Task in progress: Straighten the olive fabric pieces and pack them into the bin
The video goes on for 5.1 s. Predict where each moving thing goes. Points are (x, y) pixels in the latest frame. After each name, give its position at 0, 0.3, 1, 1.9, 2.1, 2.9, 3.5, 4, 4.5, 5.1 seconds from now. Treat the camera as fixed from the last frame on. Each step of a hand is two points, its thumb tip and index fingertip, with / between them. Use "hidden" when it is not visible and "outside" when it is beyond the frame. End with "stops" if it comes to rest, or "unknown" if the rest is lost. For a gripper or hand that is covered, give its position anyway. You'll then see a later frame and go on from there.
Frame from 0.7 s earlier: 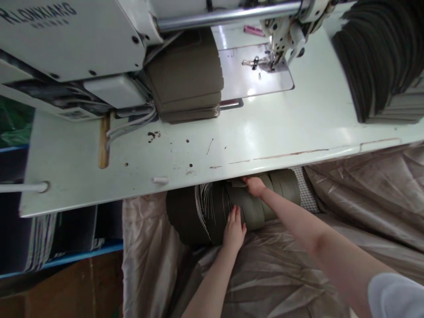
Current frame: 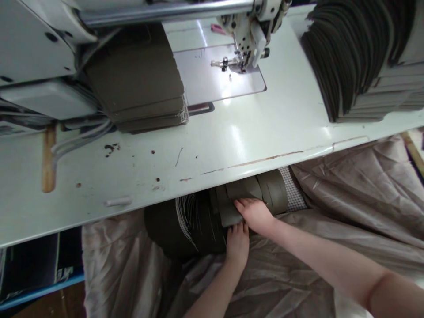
stack of olive fabric pieces: (354, 69) (354, 69) (354, 69) (354, 69) (354, 69) (343, 62) (336, 62) (330, 64) (364, 53) (358, 54)
olive fabric piece with pocket: (235, 201) (233, 222) (233, 211) (231, 215) (231, 215) hidden hidden hidden hidden hidden
right hand: (240, 212)/(235, 203) (244, 251)/(238, 242) (247, 218)/(251, 206) (238, 225)/(242, 214) (239, 230)/(240, 224) (394, 97)/(382, 104) (375, 105)/(366, 113) (377, 108)/(370, 115) outside outside

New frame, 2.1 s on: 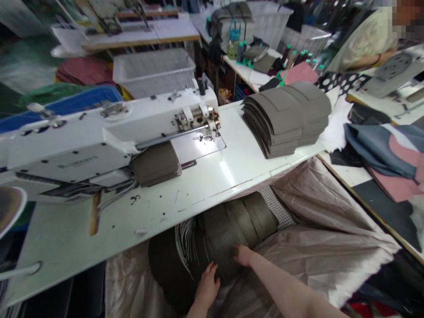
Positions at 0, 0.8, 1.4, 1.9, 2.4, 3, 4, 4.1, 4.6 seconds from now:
stack of olive fabric pieces: (276, 121) (263, 127) (261, 127) (257, 129) (261, 131) (260, 130) (260, 130) (261, 129) (264, 131)
left hand: (215, 280)/(218, 266) (257, 130)/(257, 133) (260, 129)/(259, 131) unknown
right hand: (229, 253)/(231, 248) (294, 142)/(293, 145) (289, 146)/(288, 150) (288, 148)/(288, 152) (286, 129)/(276, 110) (286, 119)/(279, 115) (289, 137)/(281, 133) (289, 136)/(282, 131) (301, 114)/(292, 109)

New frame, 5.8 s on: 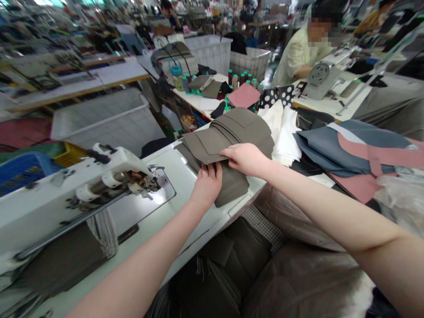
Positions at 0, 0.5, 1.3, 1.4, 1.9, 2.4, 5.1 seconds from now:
stack of olive fabric pieces: (215, 163) (213, 165) (213, 166) (214, 166) (215, 167) (211, 167) (252, 282)
left hand: (217, 176)/(220, 163) (217, 196)/(224, 188) (192, 177)/(200, 181) (200, 173)/(204, 177) (207, 170)/(210, 172) (206, 175)/(210, 177) (249, 310)/(227, 288)
right hand: (230, 160)/(223, 156) (236, 190)/(223, 171) (208, 157)/(202, 145) (208, 157)/(201, 145) (208, 158)/(201, 146) (203, 163)/(198, 150) unknown

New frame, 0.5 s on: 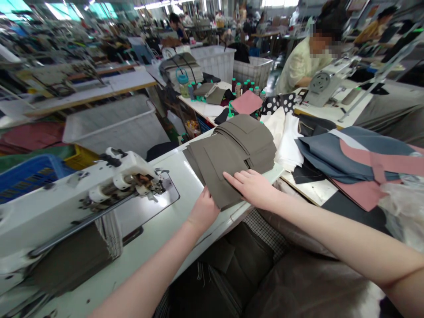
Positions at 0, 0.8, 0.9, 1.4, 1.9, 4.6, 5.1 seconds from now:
stack of olive fabric pieces: (217, 170) (217, 170) (218, 170) (218, 171) (215, 171) (254, 289) (234, 274)
left hand: (220, 200)/(227, 192) (196, 180)/(204, 185) (204, 176)/(208, 180) (210, 174)/(213, 176) (210, 179)/(213, 180) outside/(228, 295) (237, 306)/(226, 300)
right hand: (239, 193)/(227, 175) (212, 161)/(207, 150) (212, 161)/(206, 150) (212, 162)/(206, 151) (208, 167)/(203, 154) unknown

